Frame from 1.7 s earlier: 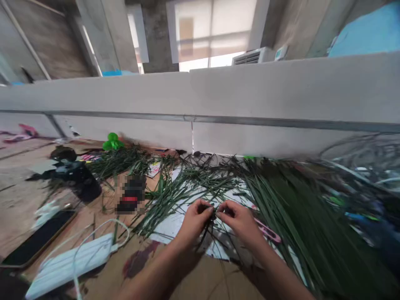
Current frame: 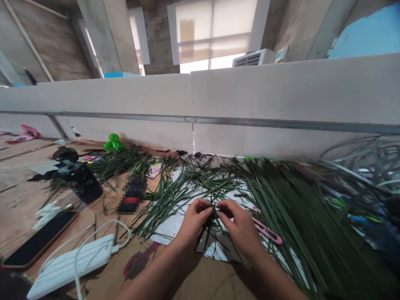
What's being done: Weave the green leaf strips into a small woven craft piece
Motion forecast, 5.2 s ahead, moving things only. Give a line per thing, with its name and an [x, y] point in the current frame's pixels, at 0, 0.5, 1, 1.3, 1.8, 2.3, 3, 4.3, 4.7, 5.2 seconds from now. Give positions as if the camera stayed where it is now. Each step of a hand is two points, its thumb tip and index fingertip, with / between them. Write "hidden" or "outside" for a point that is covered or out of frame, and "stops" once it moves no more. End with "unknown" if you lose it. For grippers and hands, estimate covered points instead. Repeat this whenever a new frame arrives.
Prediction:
left hand: [216, 208]/[209, 207] [216, 210]/[210, 206] [216, 214]/[212, 207] [215, 215]/[213, 207] [217, 212]/[213, 207] [217, 215]/[215, 205] [216, 212]/[211, 204] [221, 212]/[220, 208] [220, 213]/[220, 211] [220, 213]/[216, 210]
right hand: [220, 212]/[217, 210] [220, 212]/[218, 216] [221, 213]/[218, 216] [220, 213]/[218, 216] [221, 211]/[219, 214] [222, 208]/[221, 205] [217, 208]/[217, 206] [223, 203]/[221, 198] [224, 205]/[224, 203] [222, 205]/[225, 209]

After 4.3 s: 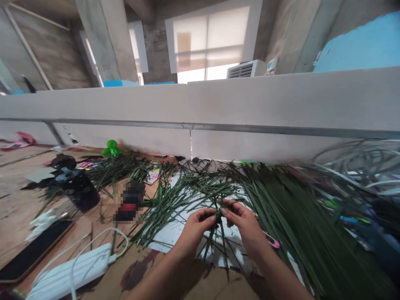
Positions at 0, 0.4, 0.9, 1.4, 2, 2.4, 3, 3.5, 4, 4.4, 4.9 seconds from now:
woven green leaf piece: [218, 215] [217, 216] [216, 216] [217, 219] [210, 216] [209, 216] [207, 216] [207, 216] [211, 219] [208, 220] [203, 216]
pink thread snips: [271, 240] [271, 240] [271, 240] [271, 240] [271, 240] [271, 240] [271, 240] [271, 240] [271, 240] [248, 232] [228, 235]
left hand: [219, 217]/[219, 213] [219, 218]/[218, 216] [218, 218]/[214, 215] [217, 217]/[217, 218] [212, 211]/[211, 215] [209, 210]/[207, 214] [209, 211]/[208, 216] [210, 212]/[208, 215] [214, 217]/[210, 220] [208, 217]/[207, 220] [203, 215]/[205, 215]
right hand: [221, 208]/[219, 203] [222, 209]/[222, 208] [220, 210]/[223, 213] [221, 210]/[223, 215] [213, 217]/[217, 223] [213, 221]/[216, 225] [218, 220]/[220, 223] [288, 234]/[281, 230] [317, 272]/[305, 262] [261, 232]/[254, 226] [244, 227]/[239, 217]

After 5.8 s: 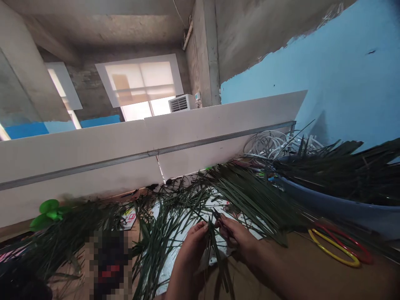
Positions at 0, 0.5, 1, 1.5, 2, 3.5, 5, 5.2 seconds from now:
woven green leaf piece: [211, 227] [214, 229] [213, 230] [218, 244] [218, 246] [207, 228] [204, 224] [204, 224]
pink thread snips: [222, 224] [223, 223] [225, 216] [224, 212] [222, 216] hidden hidden hidden
left hand: [210, 226]/[212, 226] [215, 229]/[215, 229] [215, 229]/[213, 231] [217, 242]/[215, 246] [218, 243]/[217, 247] [207, 223]/[207, 227] [203, 220]/[201, 223] [202, 219]/[200, 221]
right hand: [220, 213]/[215, 227] [223, 213]/[218, 225] [224, 209]/[222, 222] [227, 220]/[235, 225] [223, 225]/[230, 228] [228, 231]/[236, 235] [216, 234]/[225, 239] [215, 232]/[227, 239]

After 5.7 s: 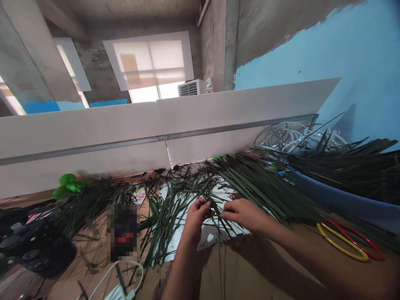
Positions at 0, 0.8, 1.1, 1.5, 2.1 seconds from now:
left hand: [212, 202]/[208, 205] [210, 203]/[208, 204] [214, 204]/[212, 206] [212, 200]/[211, 205] [216, 204]/[212, 213]
right hand: [222, 215]/[232, 221] [230, 205]/[226, 204] [214, 212]/[217, 210] [214, 209]/[215, 207] [217, 212]/[217, 211]

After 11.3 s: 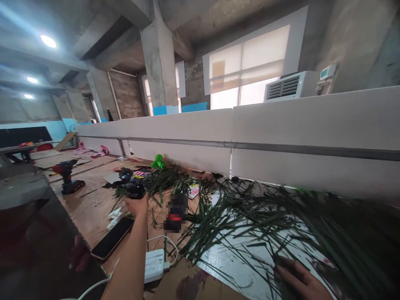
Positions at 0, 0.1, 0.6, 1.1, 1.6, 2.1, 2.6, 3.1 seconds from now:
woven green leaf piece: [279, 268] [278, 262] [285, 247] [284, 258] [286, 259] [270, 249] [263, 243] [265, 247]
left hand: [146, 194]/[126, 195] [145, 194]/[124, 196] [274, 235]/[266, 228] [291, 261]/[285, 261] [295, 264]/[288, 263] [276, 244]/[267, 242] [265, 235]/[258, 234] [265, 238]/[247, 224]
right hand: [277, 264]/[274, 258] [277, 264]/[275, 257] [288, 255]/[285, 240] [292, 251]/[284, 241] [290, 253]/[292, 259] [286, 255]/[281, 255] [280, 266]/[280, 265] [280, 265]/[283, 265]

